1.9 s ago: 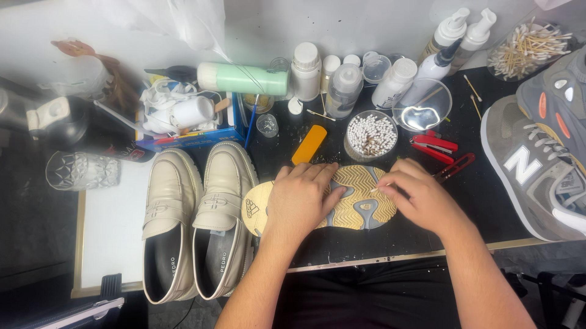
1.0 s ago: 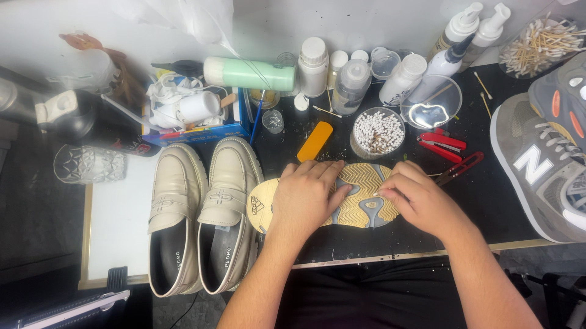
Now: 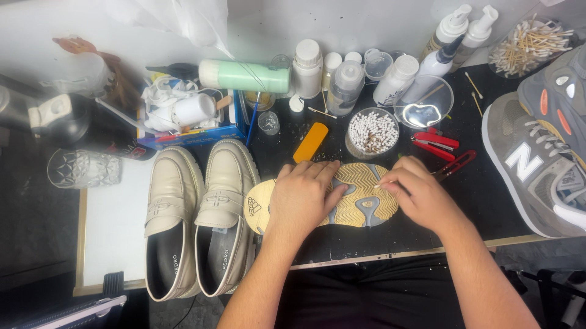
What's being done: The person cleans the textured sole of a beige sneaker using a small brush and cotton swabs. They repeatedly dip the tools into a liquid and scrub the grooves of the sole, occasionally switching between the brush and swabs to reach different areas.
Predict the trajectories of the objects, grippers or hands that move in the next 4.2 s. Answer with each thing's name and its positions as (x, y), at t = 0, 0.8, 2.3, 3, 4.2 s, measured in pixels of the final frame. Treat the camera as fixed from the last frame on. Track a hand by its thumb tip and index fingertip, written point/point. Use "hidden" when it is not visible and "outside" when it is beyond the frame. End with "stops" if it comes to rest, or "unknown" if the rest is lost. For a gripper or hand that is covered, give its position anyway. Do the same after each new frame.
thin wooden-handled brush: hidden hidden (465, 126) (450, 173) (425, 208)
wooden cotton swab: (383, 186) (423, 175) stops
right hand: (383, 189)/(384, 184) (427, 174)/(429, 172) (469, 131)/(475, 127) (423, 174)/(417, 169) (385, 195)/(395, 195)

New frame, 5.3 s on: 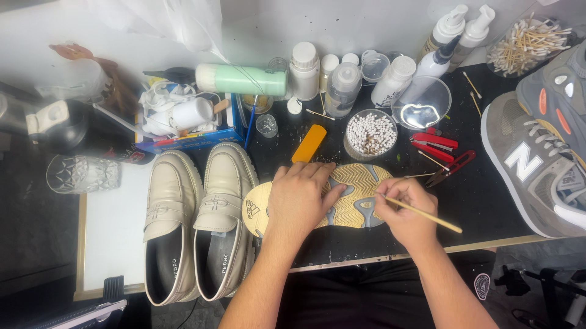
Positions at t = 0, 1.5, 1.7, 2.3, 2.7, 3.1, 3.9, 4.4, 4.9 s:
thin wooden-handled brush: (419, 212) (421, 206) (421, 210) (421, 206) (417, 211) (414, 210) (411, 215) stops

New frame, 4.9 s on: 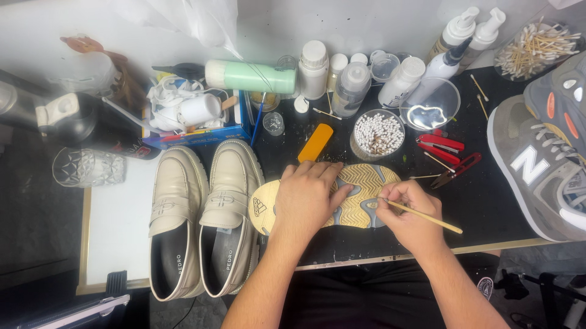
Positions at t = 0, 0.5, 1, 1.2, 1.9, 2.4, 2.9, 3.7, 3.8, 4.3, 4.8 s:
thin wooden-handled brush: (419, 214) (447, 176) (463, 99) stops
wooden cotton swab: hidden hidden hidden hidden (404, 131) (380, 76) (407, 106) (395, 181) (395, 181) (389, 187) (403, 165)
right hand: (380, 196)/(393, 195) (404, 183)/(427, 164) (452, 146)/(475, 130) (424, 155)/(428, 148) (409, 131)/(413, 130) (400, 74)/(406, 73) (412, 107)/(426, 104) (392, 184)/(394, 177) (390, 184)/(391, 178) (387, 187)/(387, 183) (392, 165)/(398, 163)

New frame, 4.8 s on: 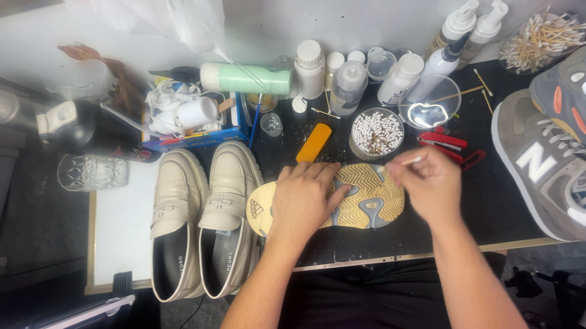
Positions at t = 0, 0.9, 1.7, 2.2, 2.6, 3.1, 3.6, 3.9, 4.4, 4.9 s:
wooden cotton swab: (403, 164) (385, 80) (392, 187) (394, 184) (391, 186) (391, 184) (390, 184) (394, 177) (394, 180) (389, 185)
right hand: (392, 165)/(398, 163) (377, 79)/(387, 82) (390, 187)/(390, 183) (386, 186)/(387, 183) stops

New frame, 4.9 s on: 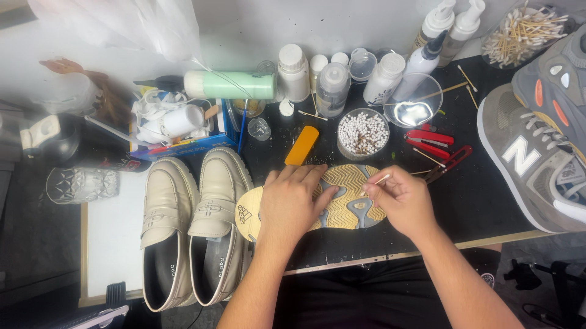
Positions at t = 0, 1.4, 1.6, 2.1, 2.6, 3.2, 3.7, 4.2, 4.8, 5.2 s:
wooden cotton swab: (375, 185) (388, 182) (386, 178) (384, 182) (385, 181) (385, 180) (381, 185) (396, 181) (397, 170) (404, 164)
right hand: (372, 182)/(372, 179) (383, 185)/(382, 179) (380, 180)/(380, 176) (379, 187)/(378, 182) (379, 184)/(378, 181) (378, 187)/(376, 184) (377, 187)/(379, 182) (395, 180)/(395, 176) (399, 173)/(399, 166) (406, 172)/(406, 169)

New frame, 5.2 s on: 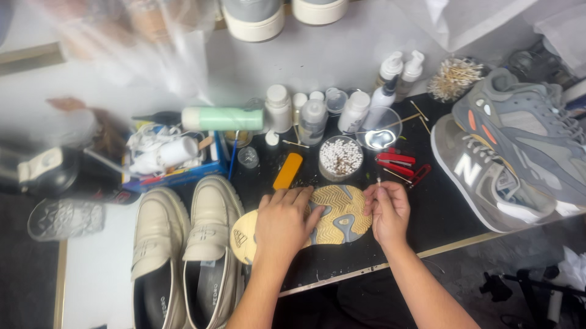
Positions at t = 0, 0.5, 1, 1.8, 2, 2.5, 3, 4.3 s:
wooden cotton swab: (379, 183) (384, 160) (378, 166) (367, 175) stops
wooden cotton swab: hidden hidden (347, 158) (340, 112) (333, 107) (334, 111) (366, 203) (359, 205)
right hand: (382, 190)/(381, 187) (388, 164)/(389, 161) (350, 162)/(353, 156) (359, 116)/(359, 110) (345, 109)/(346, 105) (345, 115)/(346, 112) (384, 204)/(384, 198) (356, 206)/(357, 201)

